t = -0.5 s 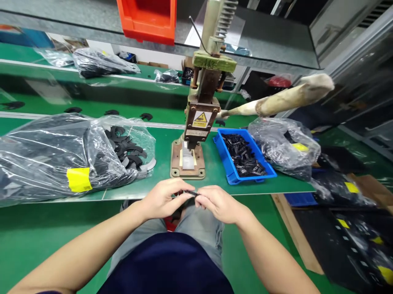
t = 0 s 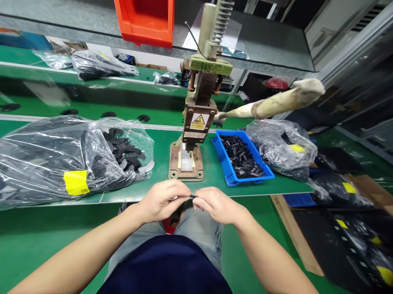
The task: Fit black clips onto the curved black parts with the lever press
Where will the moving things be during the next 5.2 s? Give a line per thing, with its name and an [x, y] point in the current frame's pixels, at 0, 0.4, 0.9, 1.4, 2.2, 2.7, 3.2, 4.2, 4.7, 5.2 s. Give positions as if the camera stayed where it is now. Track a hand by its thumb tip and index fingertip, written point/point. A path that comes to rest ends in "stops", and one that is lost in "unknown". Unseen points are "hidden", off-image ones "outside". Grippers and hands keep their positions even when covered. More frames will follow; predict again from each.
tape-wrapped press lever: [270, 106] [265, 107] [240, 141] [227, 148] stops
small black clip: [191, 196] [184, 153] [186, 155] hidden hidden hidden hidden hidden hidden hidden
curved black part: hidden hidden hidden hidden [148, 161] [161, 157] [169, 153] [186, 156] [185, 153] [185, 153]
left hand: [184, 199]/[192, 196] [176, 155]/[179, 154] [181, 156]/[186, 156] [143, 140]/[146, 137] [150, 168]/[148, 160] [157, 161]/[161, 157] [171, 156]/[165, 157] [190, 156]/[186, 154] [130, 150]/[136, 144] [142, 151]/[144, 146]
right hand: [193, 201]/[196, 210] [311, 100]/[271, 88] [238, 154]/[239, 161] [223, 171]/[225, 177] stops

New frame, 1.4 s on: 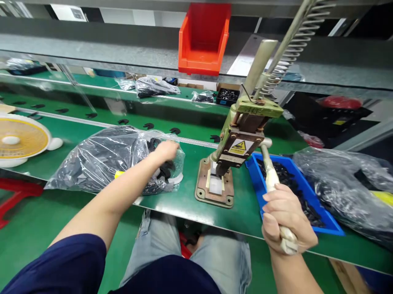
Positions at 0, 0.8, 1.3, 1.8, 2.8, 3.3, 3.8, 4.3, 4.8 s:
curved black part: hidden [179, 178] [192, 176] [200, 174] [218, 181] [217, 178] stops
curved black part: hidden hidden hidden hidden hidden hidden [175, 158] [184, 160] [204, 173]
left hand: [175, 154]/[178, 151] [177, 183]/[177, 174] [185, 177]/[189, 174] [199, 175]/[193, 175] [219, 179]/[215, 175] [162, 161]/[168, 156] [173, 164]/[175, 159] [184, 164]/[181, 160] [210, 173]/[203, 172]

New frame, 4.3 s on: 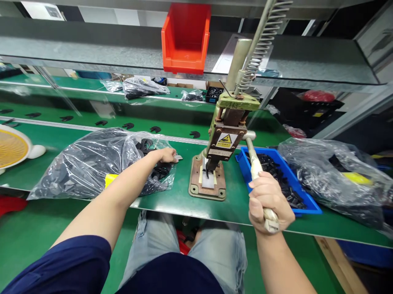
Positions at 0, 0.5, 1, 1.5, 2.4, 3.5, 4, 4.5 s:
tape-wrapped press lever: [257, 171] [257, 171] [256, 171] [257, 170] [312, 134] stops
curved black part: [208, 171] [208, 171] [208, 171] [208, 171] [206, 199] [208, 208] hidden hidden
curved black part: [177, 158] [196, 168] [199, 170] [199, 173] [196, 195] [202, 210] hidden hidden
left hand: [177, 161]/[174, 158] [202, 168]/[195, 168] [206, 169]/[198, 168] [206, 170]/[199, 171] [206, 194]/[197, 194] [210, 202]/[204, 200] [188, 197]/[184, 201] [189, 200]/[183, 204]

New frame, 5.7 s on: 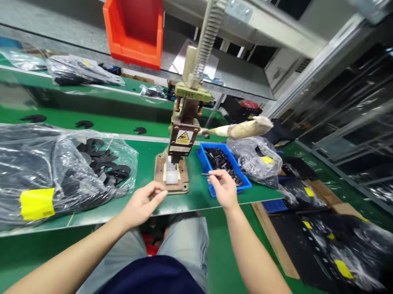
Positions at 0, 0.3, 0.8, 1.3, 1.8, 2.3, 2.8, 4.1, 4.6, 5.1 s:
tape-wrapped press lever: [236, 131] [236, 131] [236, 131] [236, 131] [231, 138] [208, 160] stops
small black clip: [207, 174] [180, 197] [177, 202] [163, 181] [169, 165] hidden hidden hidden hidden hidden
curved black part: hidden hidden hidden hidden hidden hidden [125, 165] [167, 168] [169, 164] [169, 165]
left hand: [165, 194]/[165, 193] [178, 200]/[181, 196] [174, 208]/[179, 201] [167, 184]/[166, 181] [170, 167]/[171, 169] [154, 164]/[156, 163] [123, 169]/[129, 164] [172, 164]/[165, 166] [175, 165]/[171, 165] [108, 163]/[115, 158]
right hand: [211, 177]/[209, 173] [185, 204]/[184, 200] [184, 204]/[187, 197] [200, 181]/[201, 170] [236, 136]/[236, 145] [206, 185]/[207, 192] stops

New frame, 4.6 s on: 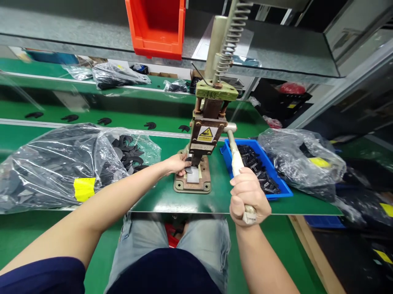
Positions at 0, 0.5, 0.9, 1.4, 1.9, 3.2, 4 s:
tape-wrapped press lever: [238, 164] [237, 163] [236, 162] [237, 164] [236, 165] [286, 125] [286, 125]
curved black part: [190, 163] [190, 165] [190, 165] [190, 165] [190, 165] [193, 189] [194, 186]
curved black part: hidden [138, 157] [141, 157] [177, 162] [185, 163] [180, 185] [186, 199]
left hand: [196, 164]/[193, 164] [135, 159]/[142, 154] [136, 161]/[141, 157] [182, 163]/[176, 164] [190, 164]/[182, 165] [185, 184]/[174, 189] [189, 190]/[179, 193]
right hand: [235, 195]/[236, 203] [234, 192]/[235, 201] [234, 193]/[236, 201] [233, 192]/[236, 202] [234, 192]/[236, 202] [185, 189]/[186, 185] [192, 199]/[189, 196]

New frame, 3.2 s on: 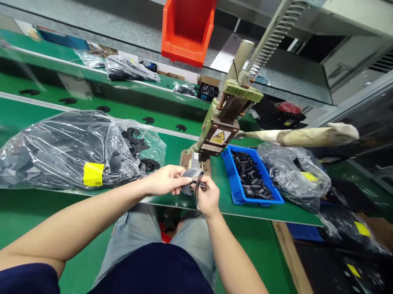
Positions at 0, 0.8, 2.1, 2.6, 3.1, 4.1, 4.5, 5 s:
curved black part: [189, 180] [193, 194] hidden hidden hidden hidden hidden hidden
small black clip: hidden hidden hidden hidden [249, 172] [197, 206] [195, 199] [195, 163]
left hand: [196, 180]/[184, 184] [198, 186]/[188, 187] [180, 202]/[178, 205] [181, 203]/[178, 204] [180, 205]/[177, 205] [181, 207]/[176, 205] [190, 206]/[193, 199] [192, 166]/[193, 166]
right hand: [192, 185]/[193, 181] [197, 195]/[194, 192] [252, 132]/[257, 128] [242, 168]/[245, 166] [244, 173]/[248, 171] [206, 198]/[200, 202] [202, 192]/[198, 197] [256, 166]/[250, 164]

